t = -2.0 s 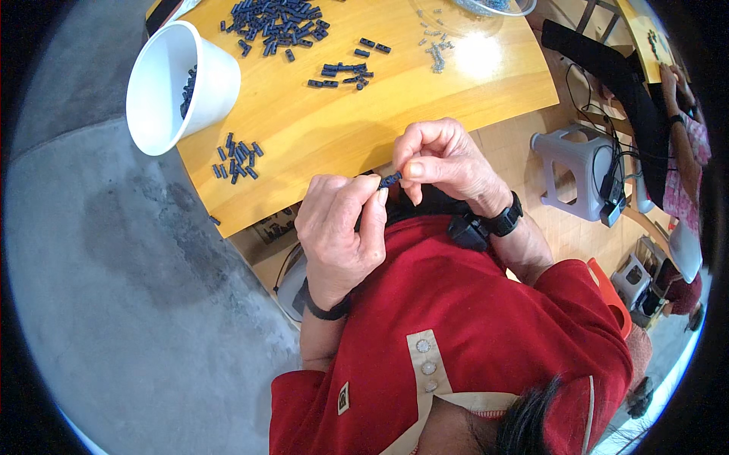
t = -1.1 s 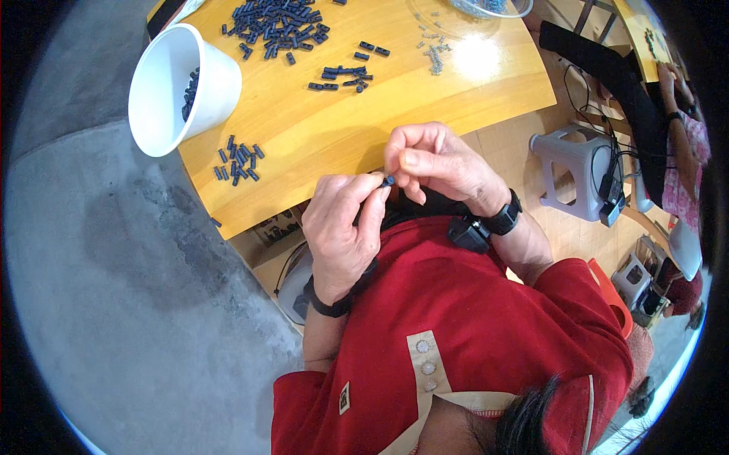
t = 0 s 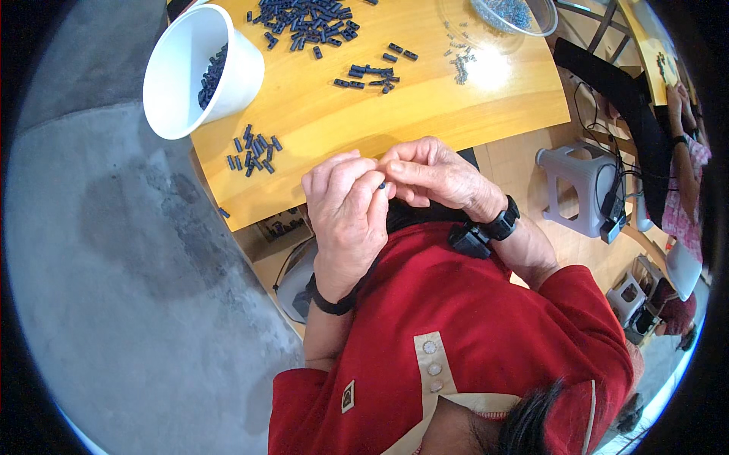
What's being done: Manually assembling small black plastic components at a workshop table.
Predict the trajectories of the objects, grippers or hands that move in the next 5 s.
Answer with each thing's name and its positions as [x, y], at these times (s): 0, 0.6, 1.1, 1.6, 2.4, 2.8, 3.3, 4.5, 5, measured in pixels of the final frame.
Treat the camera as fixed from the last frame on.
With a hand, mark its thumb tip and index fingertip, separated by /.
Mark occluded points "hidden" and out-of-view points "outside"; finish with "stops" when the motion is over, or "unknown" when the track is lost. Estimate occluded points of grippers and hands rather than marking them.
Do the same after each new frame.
small black plastic assembly: [383, 184] [398, 179] [400, 180] [402, 179] [401, 178] [403, 175] hidden [251, 155] hidden
black plastic cylindrical housing: [341, 83] [341, 83] [341, 83] [341, 83] [341, 83] [341, 83] [341, 83] [341, 83] [354, 106]
left hand: [384, 185]/[382, 171] [396, 187]/[390, 171] [387, 191]/[391, 180] [389, 187]/[388, 174] [393, 188]/[394, 174] [393, 186]/[392, 173] [408, 199]/[408, 183] [258, 150]/[247, 146] [345, 103]/[338, 77]
right hand: [389, 169]/[384, 183] [411, 154]/[389, 176] [420, 164]/[403, 171] [417, 165]/[411, 176] [413, 165]/[409, 174] [426, 144]/[399, 173] [420, 196]/[402, 195] [415, 122]/[418, 133] [411, 125]/[415, 134]

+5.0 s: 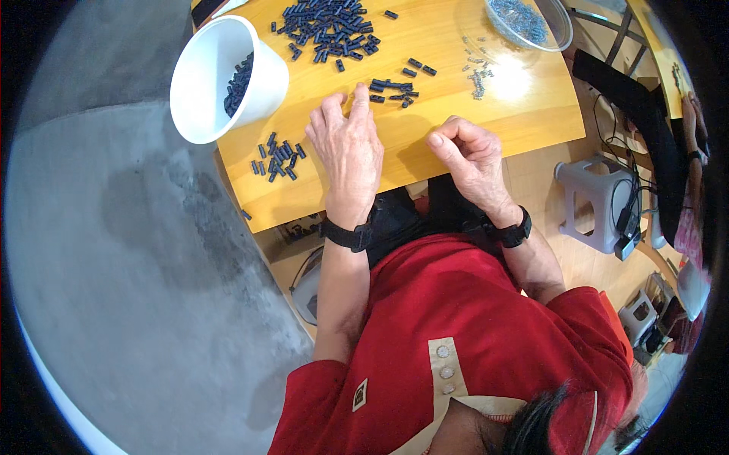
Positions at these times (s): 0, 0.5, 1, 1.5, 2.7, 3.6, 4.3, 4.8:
black plastic cylindrical housing: [376, 118] [390, 145] [404, 176] hidden [408, 176] [413, 192] stops
left hand: [367, 114]/[361, 88] [360, 140]/[358, 124] [378, 178]/[370, 151] [404, 194]/[405, 176] [401, 185]/[400, 173] [404, 199]/[403, 186] stops
right hand: [429, 138]/[433, 147] [424, 143]/[430, 148] [411, 178]/[402, 188] [415, 187]/[419, 193] [472, 67]/[472, 69] [433, 173]/[427, 168] [433, 186]/[428, 179] [427, 190]/[430, 182]

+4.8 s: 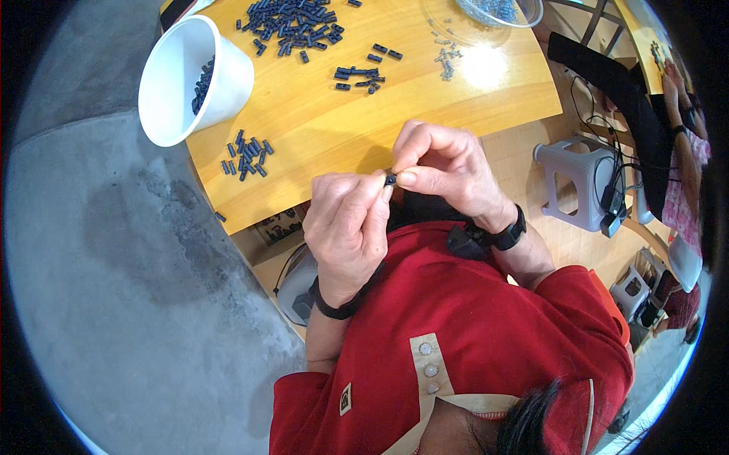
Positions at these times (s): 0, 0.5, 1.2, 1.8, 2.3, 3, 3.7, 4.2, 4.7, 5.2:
black plastic cylindrical housing: [390, 179] [369, 174] [360, 170] [380, 178] [382, 181] [384, 182] [382, 181] [388, 183] [389, 176] [389, 173]
small black plastic insert: [371, 90] [371, 90] [381, 90] [398, 166] [403, 168] [397, 175] [392, 178] hidden hidden hidden
left hand: [377, 186]/[378, 175] [363, 180]/[360, 172] [357, 177]/[352, 167] [372, 185]/[369, 177] [376, 187]/[372, 176] [376, 188]/[375, 178] [373, 189]/[371, 180] [385, 191]/[385, 182] [381, 186]/[375, 170] [382, 183]/[378, 168]
right hand: [398, 175]/[401, 166] [385, 137]/[390, 140] [384, 97]/[387, 89] [409, 167]/[400, 155] [414, 167]/[405, 159] [408, 174]/[402, 169] [403, 180]/[400, 176] [403, 183]/[398, 178] [406, 166]/[395, 162] [396, 166]/[393, 169]

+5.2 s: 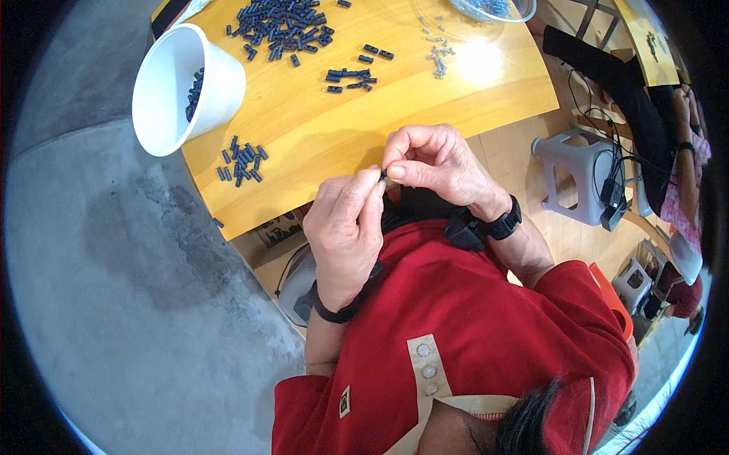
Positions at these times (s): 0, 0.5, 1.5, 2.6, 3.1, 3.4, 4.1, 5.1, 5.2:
black plastic cylindrical housing: [383, 175] [383, 177] hidden [244, 163] hidden hidden hidden hidden hidden
black plastic cylindrical housing: [335, 89] [335, 89] [335, 89] [335, 89] [335, 89] [335, 89] [357, 149] [369, 163] [371, 163]
left hand: [376, 185]/[372, 171] [375, 184]/[370, 175] [385, 189]/[377, 174] [252, 171]/[244, 166] [252, 168]/[244, 161] [327, 121]/[326, 103] [355, 153]/[354, 141] [371, 168]/[362, 159] [370, 169]/[364, 162]
right hand: [390, 168]/[387, 171] [387, 169]/[371, 184] [379, 181]/[376, 184] [401, 115]/[403, 119] [398, 118]/[399, 119] [396, 120]/[399, 122] [393, 121]/[396, 121] [374, 160]/[382, 164] [369, 167]/[379, 169]

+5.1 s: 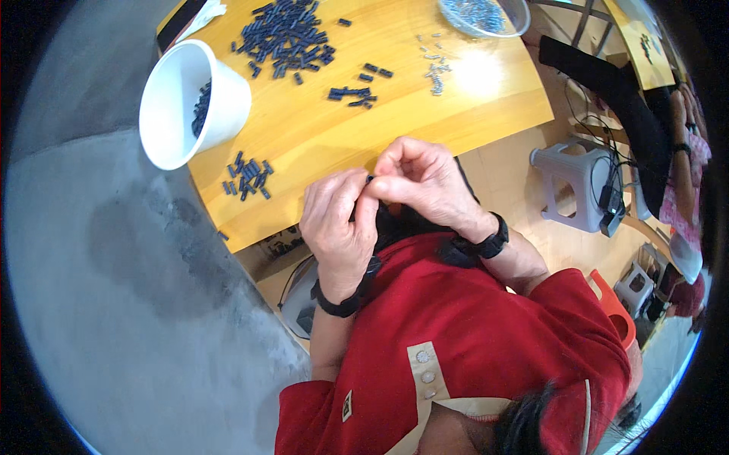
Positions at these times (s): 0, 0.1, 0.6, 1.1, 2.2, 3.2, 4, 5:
bunch of tiny metal springs: [436, 71] [436, 71] [436, 71] hidden [415, 85] [417, 98] stops
right hand: [374, 175]/[381, 180] [369, 182]/[378, 184] [390, 168]/[393, 169] [416, 79]/[424, 35] [410, 106]/[419, 59] [498, 77]/[442, 70] [500, 92]/[461, 48] [437, 131]/[440, 124]

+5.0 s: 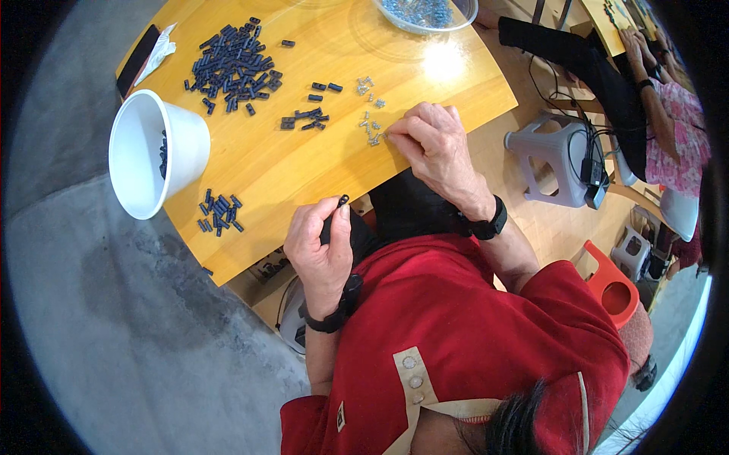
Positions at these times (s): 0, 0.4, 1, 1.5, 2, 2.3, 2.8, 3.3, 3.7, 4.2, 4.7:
black plastic cylindrical housing: [343, 201] [344, 213] [344, 222] [346, 223] [309, 220] [316, 216] [321, 214] [339, 221] [340, 223] [341, 225] [347, 222]
small black plastic insert: [323, 118] [323, 118] [323, 118] [323, 118] [323, 118] [324, 118] [340, 175] [355, 206] [353, 215] [349, 223] [353, 218]
tiny metal spring: [386, 134] [390, 171] [351, 216] hidden hidden hidden hidden hidden hidden hidden hidden
left hand: [341, 207]/[335, 201] [338, 217]/[335, 212] [333, 228]/[333, 222] [339, 228]/[337, 222] [307, 227]/[302, 220] [311, 223]/[305, 215] [316, 220]/[310, 214] [332, 229]/[327, 222] [334, 228]/[330, 223] [337, 231]/[332, 226] [340, 229]/[339, 224]
right hand: [396, 139]/[397, 131] [399, 170]/[386, 162] [359, 212]/[355, 209] [355, 223]/[357, 214] [334, 172]/[337, 171] [338, 120]/[336, 114] [345, 172]/[346, 165] [368, 201]/[363, 195] [364, 206]/[359, 204] [360, 219]/[356, 214] [372, 189]/[353, 212]

